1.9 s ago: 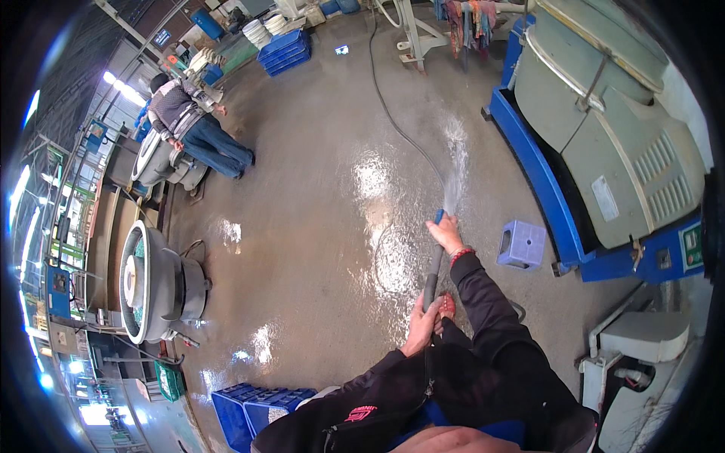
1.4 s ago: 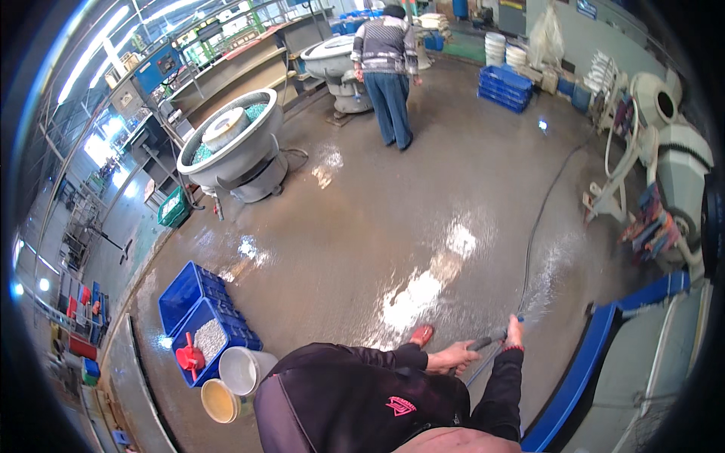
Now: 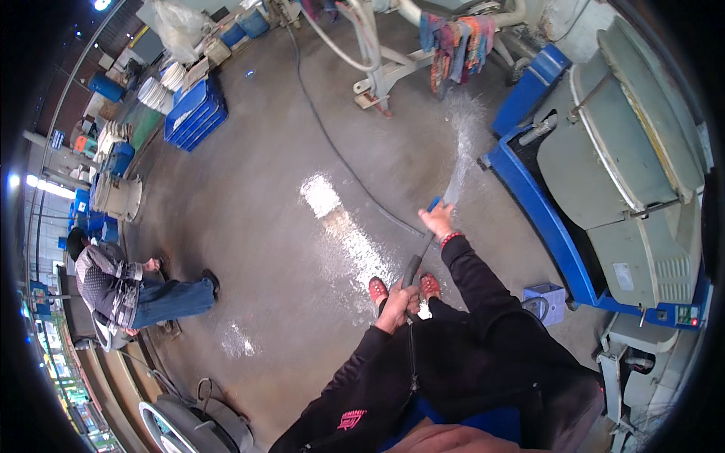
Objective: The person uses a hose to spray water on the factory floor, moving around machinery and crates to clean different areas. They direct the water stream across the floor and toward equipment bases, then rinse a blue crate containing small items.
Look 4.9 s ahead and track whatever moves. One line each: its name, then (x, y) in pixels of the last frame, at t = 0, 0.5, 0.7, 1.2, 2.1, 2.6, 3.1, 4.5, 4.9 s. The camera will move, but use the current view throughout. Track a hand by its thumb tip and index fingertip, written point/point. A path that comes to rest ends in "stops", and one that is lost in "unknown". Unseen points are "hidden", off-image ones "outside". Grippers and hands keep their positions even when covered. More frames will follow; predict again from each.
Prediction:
grey water hose with blue valve: (412, 266) (369, 250) (366, 243) (388, 191) (381, 172) (439, 353) (511, 419) hidden outside
left hand: (419, 289)/(419, 273) (372, 274)/(373, 256) (367, 263)/(370, 246) (394, 208)/(399, 197) (355, 188)/(370, 181) (413, 357)/(436, 346) (493, 426)/(509, 417) unknown
right hand: (420, 211)/(443, 199) (378, 198)/(403, 188) (382, 192)/(407, 183) (408, 160)/(426, 157) (440, 187)/(453, 200) (468, 374)/(478, 380) (412, 422)/(419, 422) outside outside

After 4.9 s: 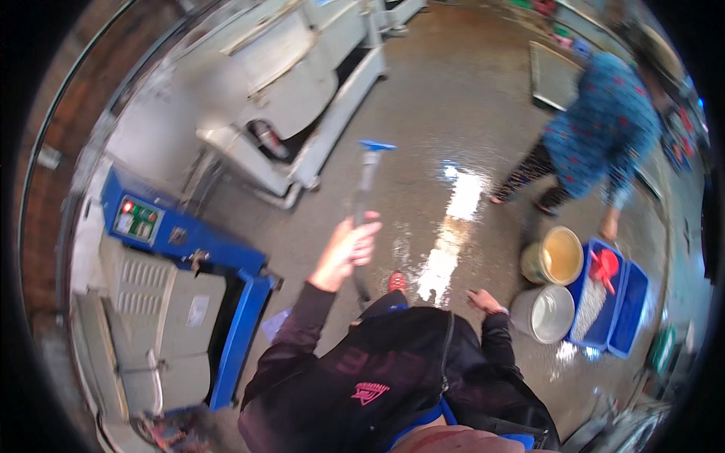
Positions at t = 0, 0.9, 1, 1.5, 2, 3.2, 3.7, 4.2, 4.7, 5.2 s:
grey water hose with blue valve: (359, 215) (413, 115) (408, 105) (377, 79) (366, 78) (370, 77) (388, 75) (383, 75) (386, 92) (390, 108)
left hand: (375, 225)/(376, 217) (425, 125)/(413, 120) (421, 113)/(412, 107) (388, 77)/(383, 77) (376, 73)/(371, 74) (383, 76)/(379, 79) (397, 78)/(394, 79) (393, 74)/(389, 76) (389, 77)/(377, 87) (395, 101)/(384, 109)
right hand: (472, 292)/(471, 293) (393, 75)/(390, 85) (391, 71)/(389, 77) (366, 57)/(366, 59) (356, 61)/(357, 64) (357, 62)/(357, 65) (383, 57)/(383, 59) (371, 60)/(370, 63) (361, 87)/(361, 92) (363, 98)/(362, 101)

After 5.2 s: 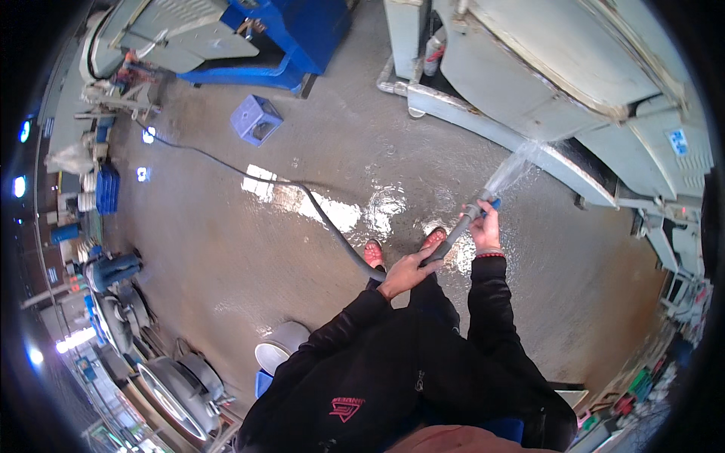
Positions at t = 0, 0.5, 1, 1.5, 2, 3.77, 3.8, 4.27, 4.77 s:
grey water hose with blue valve: (442, 249) (398, 241) (394, 266) (379, 258) (334, 277) (241, 239) (240, 240) (255, 212) (262, 231)
left hand: (439, 265)/(436, 241) (395, 255)/(392, 239) (389, 287)/(385, 258) (372, 278)/(368, 258) (328, 300)/(319, 275) (211, 267)/(205, 252) (209, 268)/(204, 254) (214, 255)/(208, 231) (246, 261)/(247, 244)
right hand: (478, 200)/(480, 195) (412, 178)/(416, 173) (413, 209)/(415, 203) (392, 199)/(395, 196) (332, 221)/(336, 222) (246, 181)/(255, 184) (246, 183)/(255, 186) (280, 161)/(286, 163) (277, 168)/(282, 168)

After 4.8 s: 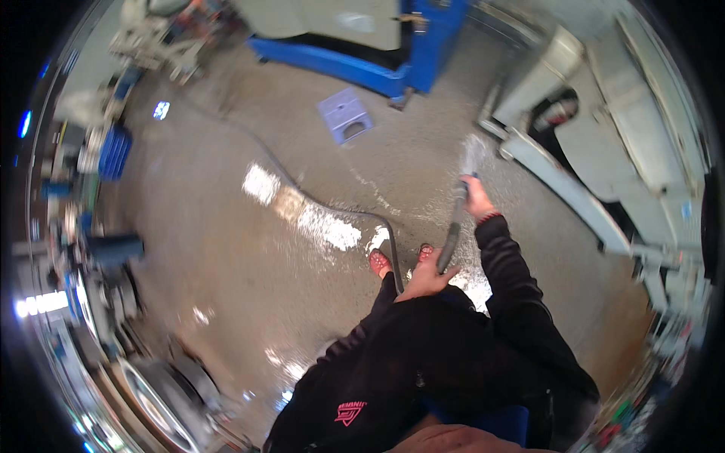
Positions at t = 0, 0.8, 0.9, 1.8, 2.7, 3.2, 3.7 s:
grey water hose with blue valve: (451, 239) (464, 234) (464, 232) (468, 269) (351, 268) (283, 258) (222, 227)
left hand: (454, 270)/(445, 251) (468, 262)/(464, 246) (468, 261)/(465, 243) (479, 284)/(473, 260) (372, 291)/(358, 274) (278, 286)/(273, 268) (212, 246)/(212, 233)
right hand: (463, 178)/(461, 180) (474, 154)/(470, 158) (474, 157)/(471, 161) (483, 227)/(478, 231) (317, 214)/(322, 216) (262, 213)/(273, 209) (203, 194)/(215, 189)

